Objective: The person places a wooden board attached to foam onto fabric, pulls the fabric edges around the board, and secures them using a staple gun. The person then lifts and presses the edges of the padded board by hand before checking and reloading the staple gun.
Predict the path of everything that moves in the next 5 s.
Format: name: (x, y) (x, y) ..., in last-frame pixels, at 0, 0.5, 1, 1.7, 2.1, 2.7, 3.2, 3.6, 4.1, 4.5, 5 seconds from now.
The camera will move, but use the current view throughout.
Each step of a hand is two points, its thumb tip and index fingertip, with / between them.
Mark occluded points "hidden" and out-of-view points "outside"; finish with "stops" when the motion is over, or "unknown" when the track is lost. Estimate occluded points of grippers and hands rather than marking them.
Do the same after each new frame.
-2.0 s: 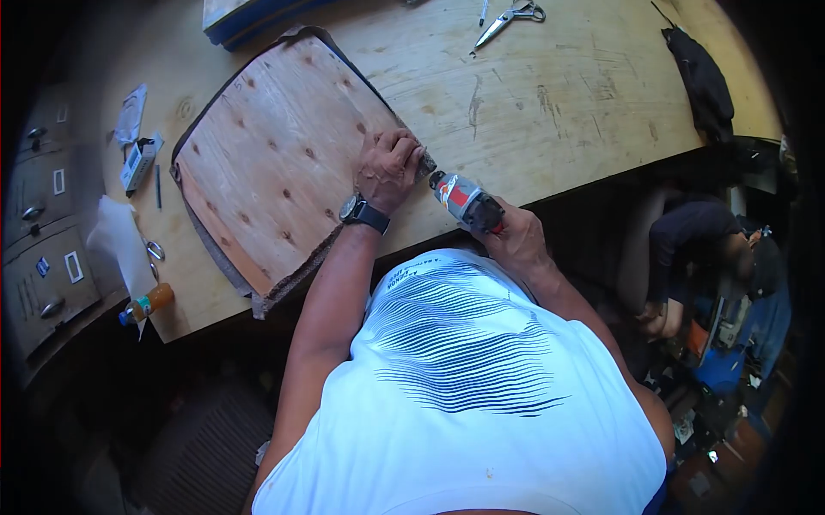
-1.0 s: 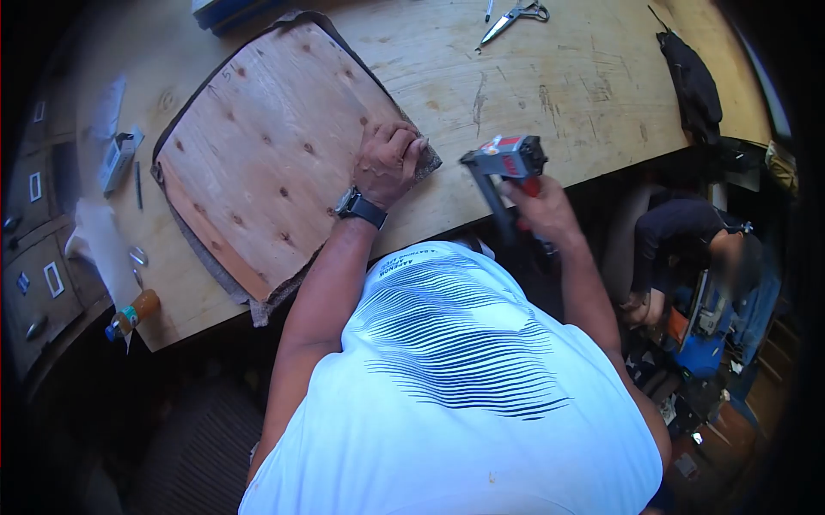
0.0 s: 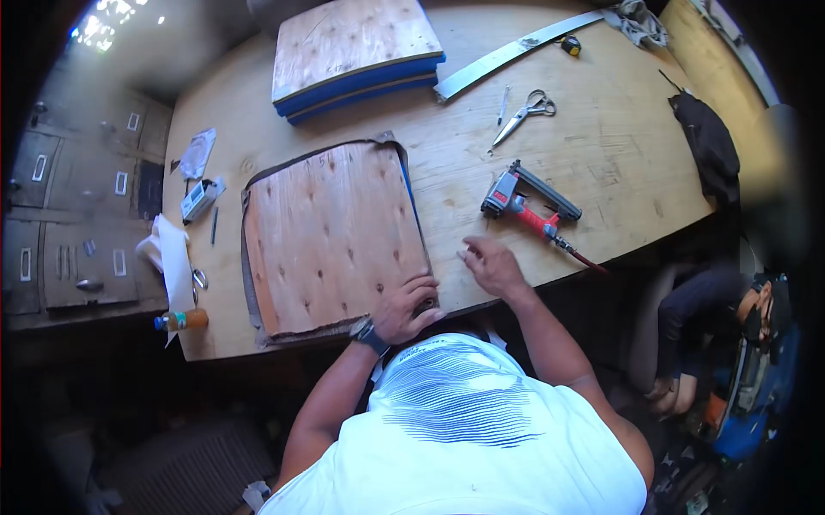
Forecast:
fabric-covered padded plywood board: (335, 238) (336, 246) (176, 398) (176, 398) (176, 398) (176, 398) (176, 398) (176, 398) (176, 398) (180, 327) (141, 331)
left hand: (435, 309)/(433, 291) (255, 290)/(248, 286) (222, 248)/(227, 224) unknown
right hand: (466, 255)/(467, 241) (421, 276)/(440, 271) unknown

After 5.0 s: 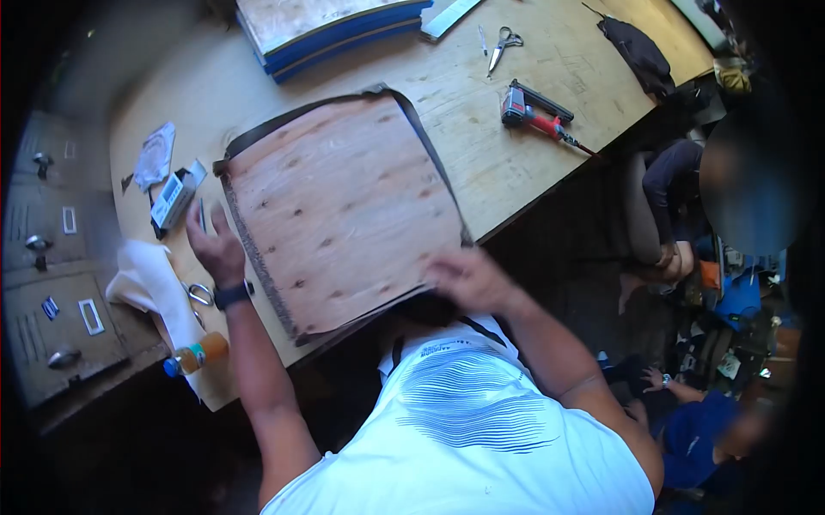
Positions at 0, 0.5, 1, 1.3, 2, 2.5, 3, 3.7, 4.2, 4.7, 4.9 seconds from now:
fabric-covered padded plywood board: (342, 212) (395, 191) (568, 163) (606, 132) (576, 136) (591, 139) (610, 83) (564, 20) (542, 46) (521, 78) (509, 88)
left hand: (218, 212)/(201, 208) (277, 256)/(271, 264) (384, 198)/(385, 166) outside outside outside outside outside outside outside outside
right hand: (436, 277)/(432, 272) (446, 229)/(454, 232) (551, 255)/(490, 126) (607, 165)/(520, 33) outside outside (583, 130)/(533, 6) (563, 129)/(484, 23) outside outside outside

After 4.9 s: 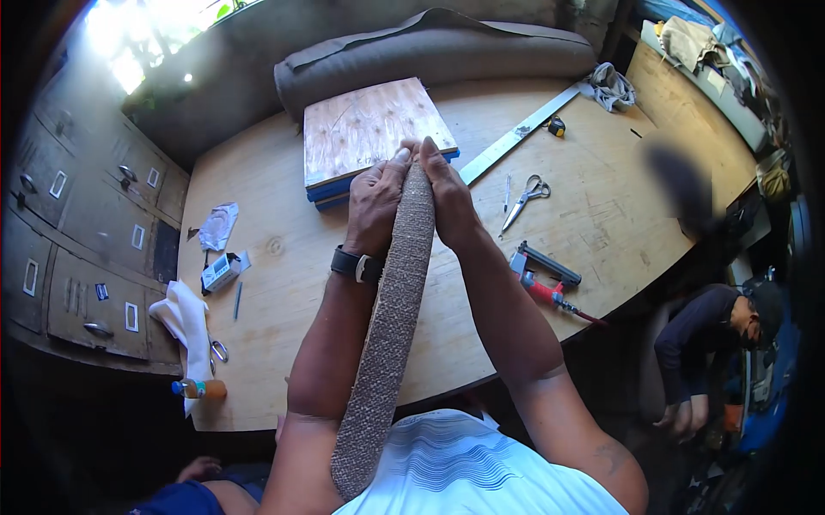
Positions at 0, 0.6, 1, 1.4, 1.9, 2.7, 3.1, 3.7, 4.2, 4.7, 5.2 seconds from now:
fabric-covered padded plywood board: (389, 315) (373, 334) (369, 323) (416, 358) (401, 328) (386, 322) (386, 319) (383, 333) (379, 345) (385, 336) (374, 342)
red and grey staple gun: (543, 277) (543, 277) (543, 277) (543, 277) (529, 283) (491, 387) (487, 382) (528, 304) (535, 276) (539, 278) (551, 289)
left hand: (404, 157)/(411, 173) (403, 172)/(402, 152) (402, 180)/(395, 152) (502, 267)/(490, 276) (476, 356)/(469, 348) (471, 350)/(464, 320) (471, 348)/(467, 323) (445, 351)/(439, 331) (446, 385)/(433, 366) (464, 346)/(460, 327) (412, 418)/(406, 407)
right hand: (422, 153)/(399, 147) (360, 323)/(378, 211) (407, 311)/(385, 231) (516, 288)/(474, 266) (526, 297)/(538, 287) (496, 403)/(500, 380) (490, 400)/(494, 377) (533, 316)/(543, 303) (531, 292)/(537, 267) (535, 293)/(540, 267) (504, 360)/(501, 341)

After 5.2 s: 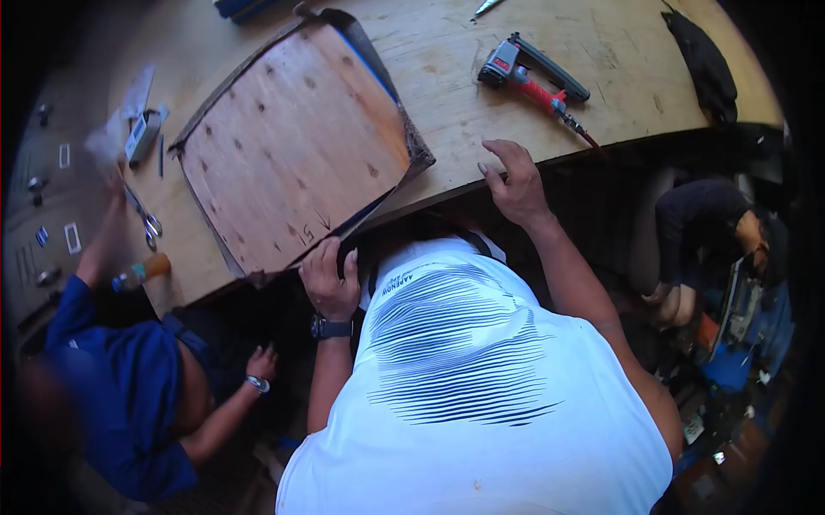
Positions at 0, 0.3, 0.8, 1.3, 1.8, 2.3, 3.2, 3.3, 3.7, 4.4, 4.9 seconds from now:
fabric-covered padded plywood board: (294, 148) (284, 166) (332, 133) (383, 146) (318, 106) (135, 77) (174, 101) (162, 93) (242, 115) (341, 197) (412, 183)
left hand: (356, 248)/(345, 233) (367, 224)/(361, 216) (337, 197)/(309, 203) outside outside unknown
right hand: (478, 167)/(474, 140) (422, 161)/(408, 137) (509, 51)/(440, 17) (572, 18)/(517, 9) (584, 5)/outside unknown

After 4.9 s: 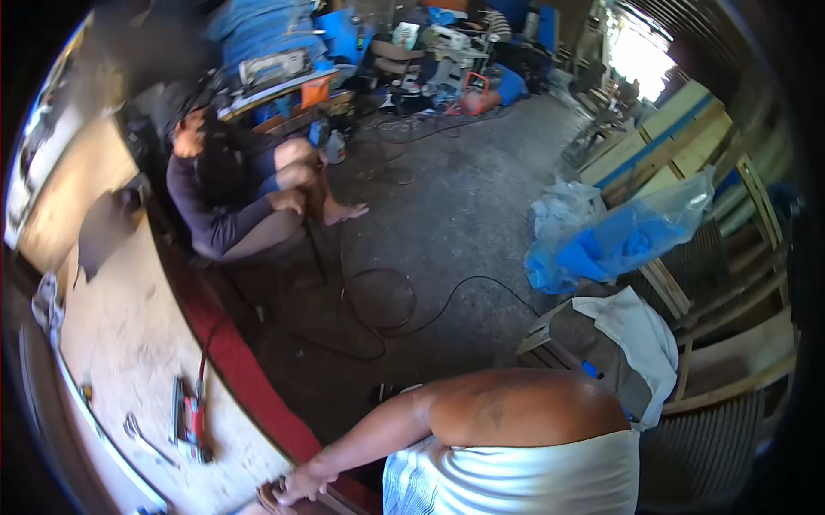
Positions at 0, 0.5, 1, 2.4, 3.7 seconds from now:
fabric-covered padded plywood board: (286, 502) outside outside outside outside
red and grey staple gun: (190, 420) (190, 420) (190, 420) (286, 482) (244, 405)

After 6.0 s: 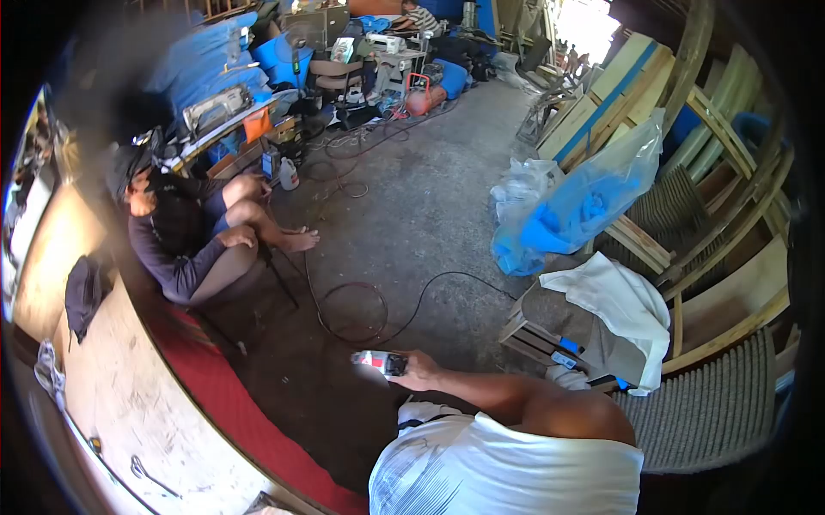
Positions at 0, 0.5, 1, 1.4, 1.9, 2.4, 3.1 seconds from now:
red and grey staple gun: hidden (402, 305) (418, 291) (412, 291) (366, 292) (280, 394) (231, 436)
strip of staples: hidden (355, 292) (394, 264) (386, 271) hidden hidden hidden

